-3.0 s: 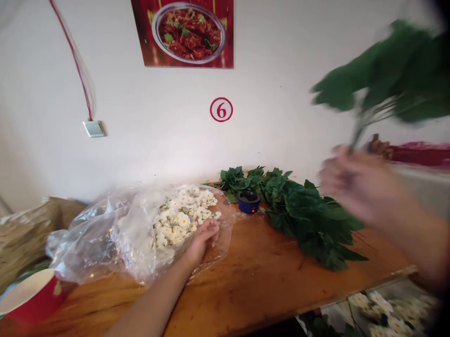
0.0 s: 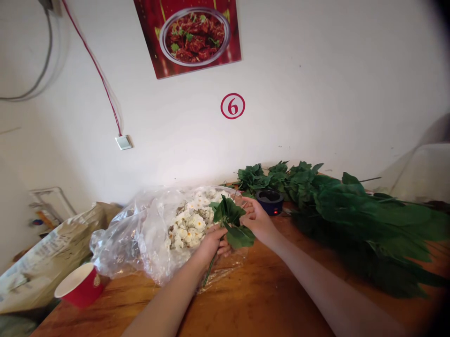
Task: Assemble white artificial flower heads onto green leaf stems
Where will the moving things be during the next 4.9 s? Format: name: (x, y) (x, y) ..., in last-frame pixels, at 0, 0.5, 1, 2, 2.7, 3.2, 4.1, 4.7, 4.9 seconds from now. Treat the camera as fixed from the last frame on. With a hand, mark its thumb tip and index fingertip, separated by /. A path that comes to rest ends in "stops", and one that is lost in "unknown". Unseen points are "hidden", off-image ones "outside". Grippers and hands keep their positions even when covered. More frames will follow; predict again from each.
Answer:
green leaf stem: (231, 223) (231, 225) (232, 221) (232, 232) (232, 236) (232, 244) (233, 255) (236, 261) (237, 264)
left hand: (230, 227)/(225, 235) (232, 231)/(219, 250) (218, 217)/(219, 220) (237, 232)/(232, 218) (226, 224)/(226, 220) (235, 237)/(232, 222) (234, 237)/(231, 240) (238, 242)/(237, 247) (237, 248)/(237, 249)
right hand: (242, 219)/(241, 199) (239, 215)/(235, 216) (234, 224)/(232, 218) (234, 230)/(231, 231) (232, 227)/(229, 230) (234, 230)/(227, 229) (233, 243)/(232, 241) (236, 224)/(235, 221) (233, 228)/(229, 231)

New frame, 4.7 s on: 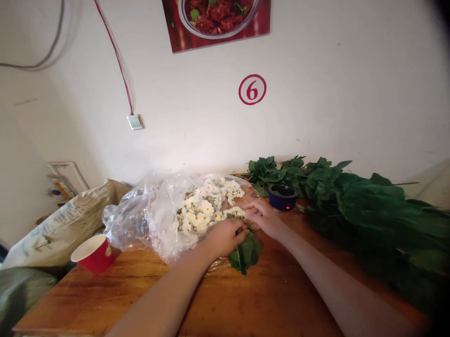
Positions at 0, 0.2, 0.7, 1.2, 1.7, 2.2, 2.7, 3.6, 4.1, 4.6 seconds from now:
white artificial flower cluster: (236, 213) (236, 213) (245, 197) (252, 205) (256, 209) (251, 215) (236, 219) (234, 217) (241, 223) (239, 224)
left hand: (247, 232)/(245, 235) (246, 237)/(246, 237) (242, 224)/(247, 218) (243, 222)/(244, 222) (247, 224)/(246, 233) (246, 224)/(239, 236) (247, 225)/(247, 228) (248, 225)/(251, 220) (253, 236)/(256, 223) (249, 236)/(253, 218)
right hand: (246, 213)/(245, 211) (242, 217)/(237, 219) (253, 203)/(250, 200) (263, 197)/(262, 197) (266, 197)/(263, 199) (258, 211)/(255, 214) (247, 213)/(242, 211) (235, 236)/(233, 209) (236, 242)/(234, 215) (236, 240)/(233, 207)

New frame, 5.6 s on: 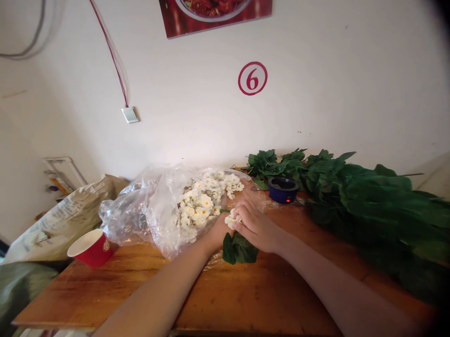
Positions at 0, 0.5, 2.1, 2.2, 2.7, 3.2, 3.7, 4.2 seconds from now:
white artificial flower cluster: (233, 219) (235, 219) (237, 216) (239, 213) (241, 207) (238, 220) (239, 216) (278, 173)
left hand: (244, 223)/(241, 227) (249, 229)/(242, 228) (251, 225)/(248, 219) (251, 221)/(250, 211) (247, 218)/(250, 226) (251, 227)/(253, 215) (253, 228)/(251, 224) (251, 219)/(250, 224)
right hand: (236, 223)/(236, 222) (238, 219)/(235, 223) (242, 215)/(244, 215) (243, 213)/(245, 212) (247, 206)/(248, 206) (243, 216)/(235, 210) (247, 212)/(237, 216) (282, 172)/(277, 174)

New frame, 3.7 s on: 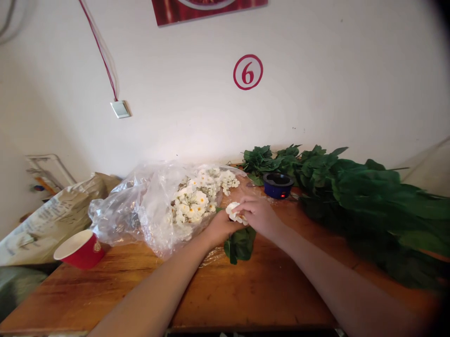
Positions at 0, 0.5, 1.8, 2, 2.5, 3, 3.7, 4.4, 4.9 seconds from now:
white artificial flower cluster: (235, 213) (273, 169) (271, 170) (269, 172) (272, 167) (257, 193) (257, 193) (255, 196) (250, 195)
left hand: (249, 224)/(247, 220) (246, 215)/(245, 219) (248, 218)/(246, 227) (248, 218)/(246, 227) (248, 218)/(245, 225) (244, 215)/(241, 219) (246, 215)/(242, 223) (245, 215)/(239, 224) (245, 216)/(239, 225)
right hand: (243, 208)/(232, 212) (277, 168)/(272, 170) (275, 169)/(271, 171) (274, 172)/(271, 175) (276, 164)/(272, 164) (257, 191)/(255, 189) (257, 192)/(255, 190) (255, 194)/(254, 194) (249, 206)/(247, 199)

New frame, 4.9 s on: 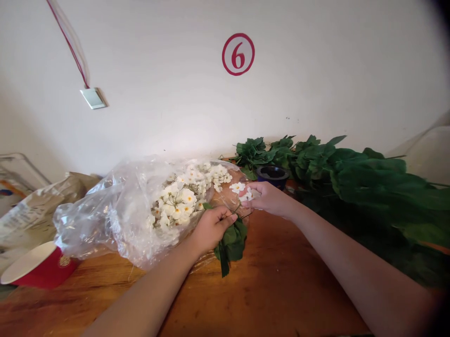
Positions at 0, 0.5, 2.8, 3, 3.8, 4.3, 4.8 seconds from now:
green leaf stem: (231, 241) (230, 241) (216, 218) (221, 217) (230, 228) (231, 221) (233, 231)
right hand: (241, 205)/(239, 197) (247, 207)/(247, 211) (227, 206)/(229, 209) (231, 206)/(233, 209) (228, 205)/(231, 214) (231, 202)/(231, 208) (227, 204)/(231, 208)

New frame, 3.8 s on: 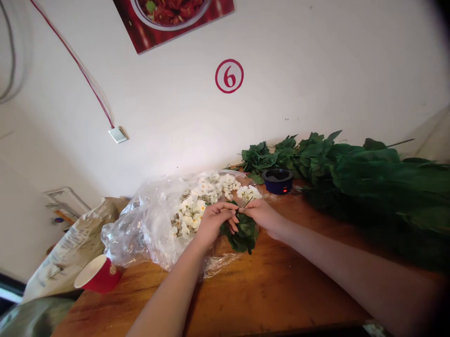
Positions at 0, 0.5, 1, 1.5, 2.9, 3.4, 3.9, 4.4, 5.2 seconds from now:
white artificial flower cluster: hidden hidden hidden hidden (229, 185) (229, 185) (229, 185) (229, 187) (234, 208)
left hand: (235, 211)/(238, 208) (241, 215)/(239, 208) (246, 223)/(242, 224) (237, 210)/(234, 218) (242, 218)/(235, 224) (243, 225)/(238, 225) (242, 226)/(240, 227) (242, 228)/(240, 227) (235, 219)/(240, 211)
right hand: (238, 210)/(242, 218) (240, 207)/(242, 212) (237, 209)/(241, 213) (244, 215)/(245, 215) (247, 227)/(245, 226) (239, 205)/(238, 207) unknown

